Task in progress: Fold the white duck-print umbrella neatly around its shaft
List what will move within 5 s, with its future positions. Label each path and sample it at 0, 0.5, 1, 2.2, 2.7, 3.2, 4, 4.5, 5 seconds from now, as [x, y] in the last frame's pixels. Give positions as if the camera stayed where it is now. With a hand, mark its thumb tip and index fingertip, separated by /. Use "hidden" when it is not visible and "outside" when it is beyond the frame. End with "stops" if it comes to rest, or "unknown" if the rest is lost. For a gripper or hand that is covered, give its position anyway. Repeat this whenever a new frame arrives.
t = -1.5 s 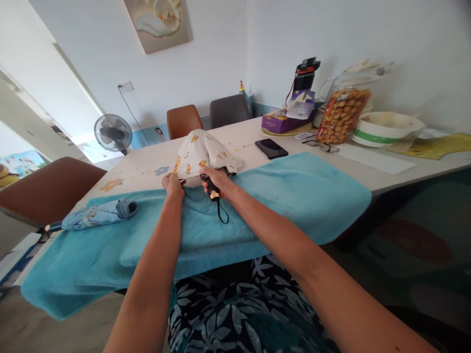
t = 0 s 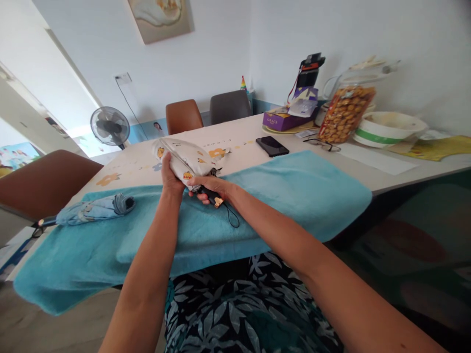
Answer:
white duck-print umbrella: [188, 164] [183, 167] [194, 161] [199, 162] [202, 162] [199, 165] [200, 159] [205, 157] [189, 166]
left hand: [169, 151]/[180, 147] [147, 160]/[168, 153] [191, 158]/[193, 156] [221, 166]/[225, 163] [186, 138]/[187, 136] [163, 170]/[159, 166] [161, 169]/[163, 167] [176, 158]/[172, 151] [178, 154]/[181, 153]

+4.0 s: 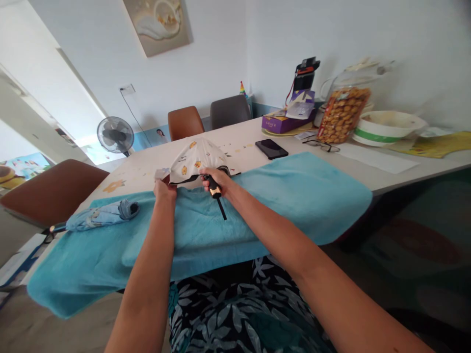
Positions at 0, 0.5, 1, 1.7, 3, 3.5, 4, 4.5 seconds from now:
white duck-print umbrella: [200, 164] [205, 162] [190, 171] [184, 169] [193, 168] [203, 165] [197, 166] [202, 165]
left hand: [164, 174]/[165, 172] [177, 164]/[174, 157] [179, 160]/[182, 159] [164, 160]/[172, 154] unknown
right hand: [199, 171]/[203, 177] [197, 179]/[201, 183] [190, 194]/[195, 198] unknown

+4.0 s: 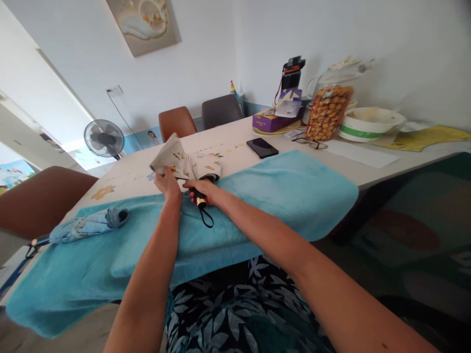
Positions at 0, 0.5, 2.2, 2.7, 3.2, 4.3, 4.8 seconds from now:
white duck-print umbrella: [188, 169] [192, 167] [180, 171] [174, 174] [179, 173] [194, 169] [191, 167]
left hand: [168, 166]/[170, 168] [162, 173]/[157, 173] [170, 161]/[177, 158] [156, 162]/[168, 157] [155, 164]/[164, 162] [195, 167]/[187, 160] [214, 173]/[218, 172]
right hand: [183, 186]/[188, 188] [189, 169]/[192, 178] [182, 198]/[188, 201] [175, 198]/[178, 198] [177, 195]/[184, 197] [184, 185]/[187, 187] [186, 184]/[183, 189]

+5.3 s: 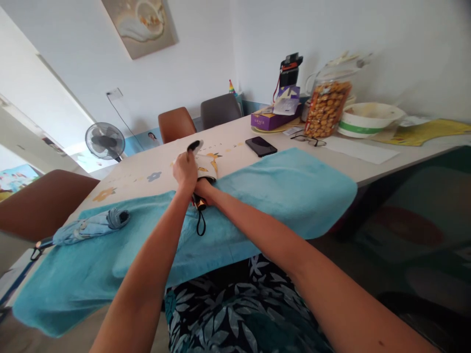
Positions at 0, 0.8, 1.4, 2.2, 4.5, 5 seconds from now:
white duck-print umbrella: [199, 167] [190, 167] [193, 164] [183, 169] [192, 173] [192, 168]
left hand: [189, 151]/[194, 161] [155, 176]/[155, 171] [164, 182]/[163, 177] [173, 160]/[168, 156] [188, 165]/[182, 161] [215, 166]/[215, 167]
right hand: [183, 184]/[186, 189] [188, 171]/[190, 179] [191, 175]/[194, 178] [182, 194]/[185, 198] [184, 187]/[185, 187] unknown

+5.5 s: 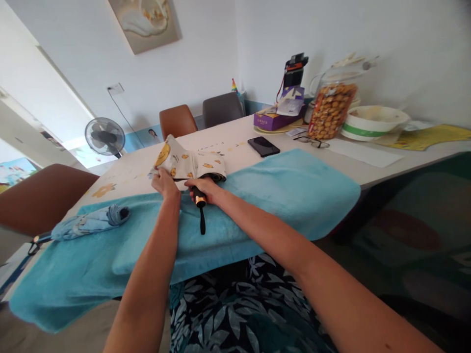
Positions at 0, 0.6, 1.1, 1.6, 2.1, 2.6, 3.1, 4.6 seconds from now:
white duck-print umbrella: [191, 167] [194, 166] [195, 162] [187, 163] [178, 169] [175, 182] [187, 168] [199, 168]
left hand: [160, 167]/[166, 167] [159, 175]/[157, 170] [172, 168]/[171, 161] [174, 158]/[186, 157] [166, 160]/[177, 155] [140, 168]/[153, 161] [183, 163]/[186, 164] [178, 158]/[181, 159]
right hand: [185, 184]/[189, 185] [189, 171]/[193, 177] [187, 181]/[193, 182] [183, 186]/[188, 191] [180, 193]/[181, 193] [180, 204]/[184, 202] [179, 191]/[185, 192] [185, 188]/[187, 188]

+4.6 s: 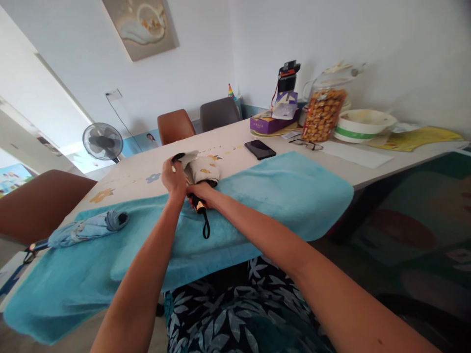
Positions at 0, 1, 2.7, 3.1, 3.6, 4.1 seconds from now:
white duck-print umbrella: [197, 172] [191, 167] [177, 169] [175, 178] [175, 187] [189, 169]
left hand: [176, 162]/[179, 163] [148, 177]/[150, 171] [171, 166]/[176, 164] [156, 167]/[163, 162] [142, 177]/[148, 173] [179, 166]/[185, 166]
right hand: [183, 192]/[186, 192] [192, 166]/[193, 178] [176, 193]/[182, 198] [177, 200]/[182, 203] [180, 206]/[184, 208] [179, 191]/[186, 196]

